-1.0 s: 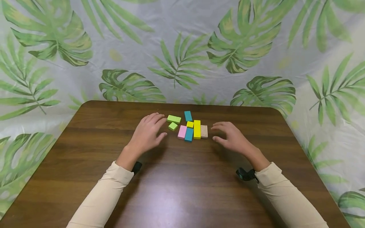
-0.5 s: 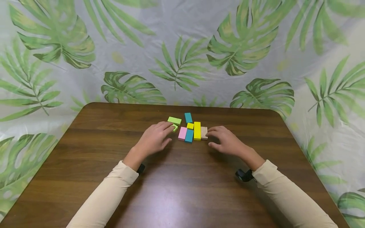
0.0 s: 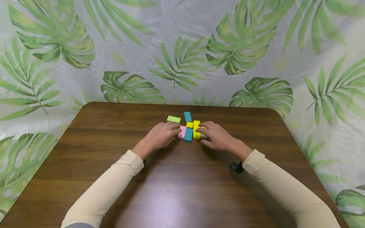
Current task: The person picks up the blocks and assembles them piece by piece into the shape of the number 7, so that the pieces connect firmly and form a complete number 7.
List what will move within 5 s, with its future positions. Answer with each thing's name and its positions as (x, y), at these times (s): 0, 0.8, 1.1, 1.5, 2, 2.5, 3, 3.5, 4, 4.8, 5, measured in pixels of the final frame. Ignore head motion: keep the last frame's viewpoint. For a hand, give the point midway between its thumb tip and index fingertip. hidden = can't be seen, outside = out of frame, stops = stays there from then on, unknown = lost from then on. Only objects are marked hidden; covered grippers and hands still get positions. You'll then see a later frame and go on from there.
pink block: (182, 132) (183, 133) (183, 134) (181, 138) (179, 145) (179, 146) (181, 153) (181, 155) (182, 158) stops
teal block: (189, 134) (189, 135) (188, 135) (187, 139) (193, 149) (200, 152) (200, 152) (200, 152) (200, 151) (199, 150) (197, 148)
left hand: (181, 134) (185, 137) (184, 137) (182, 142) (181, 146) (182, 148) (183, 154) (183, 155) (183, 158) stops
right hand: (201, 136) (193, 140) (193, 140) (192, 143) (196, 151) (202, 152) (202, 151) (202, 151) (202, 150) (201, 147) (200, 146)

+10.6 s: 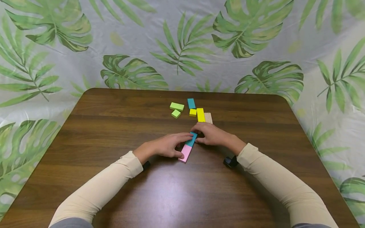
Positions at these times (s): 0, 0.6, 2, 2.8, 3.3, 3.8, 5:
natural wood block: (208, 118) hidden (202, 119) (195, 118) (196, 118) (207, 121) (200, 128)
long yellow block: (201, 116) (201, 116) (196, 116) (190, 114) stops
right hand: (195, 136) (203, 126) (206, 121) (198, 118) (201, 119) (210, 121) (204, 126)

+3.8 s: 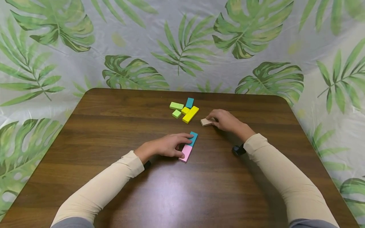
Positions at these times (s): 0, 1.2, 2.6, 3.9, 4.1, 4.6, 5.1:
natural wood block: (208, 121) (201, 128) (199, 131) stops
right hand: (211, 121) (204, 126) (202, 129) stops

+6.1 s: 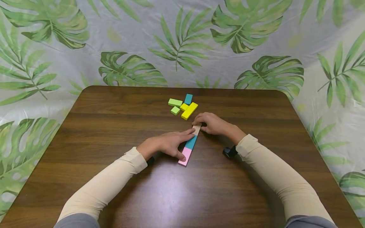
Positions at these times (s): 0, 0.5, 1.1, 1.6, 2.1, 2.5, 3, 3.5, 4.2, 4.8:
long yellow block: (189, 111) (189, 111) (189, 111) (189, 111) (189, 111) (189, 111) (189, 111) (189, 111) (189, 111) (200, 109)
right hand: (199, 126) (198, 126) (198, 127) (198, 126) (198, 126) (198, 126) (202, 117) (195, 110) (193, 113) (204, 110)

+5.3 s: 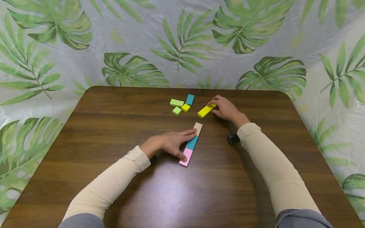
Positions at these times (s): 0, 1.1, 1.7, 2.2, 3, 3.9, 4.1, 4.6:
long yellow block: (206, 110) (206, 111) (202, 114) (199, 116) (205, 118) stops
right hand: (211, 108) (212, 107) (205, 109) (203, 111) (208, 112) stops

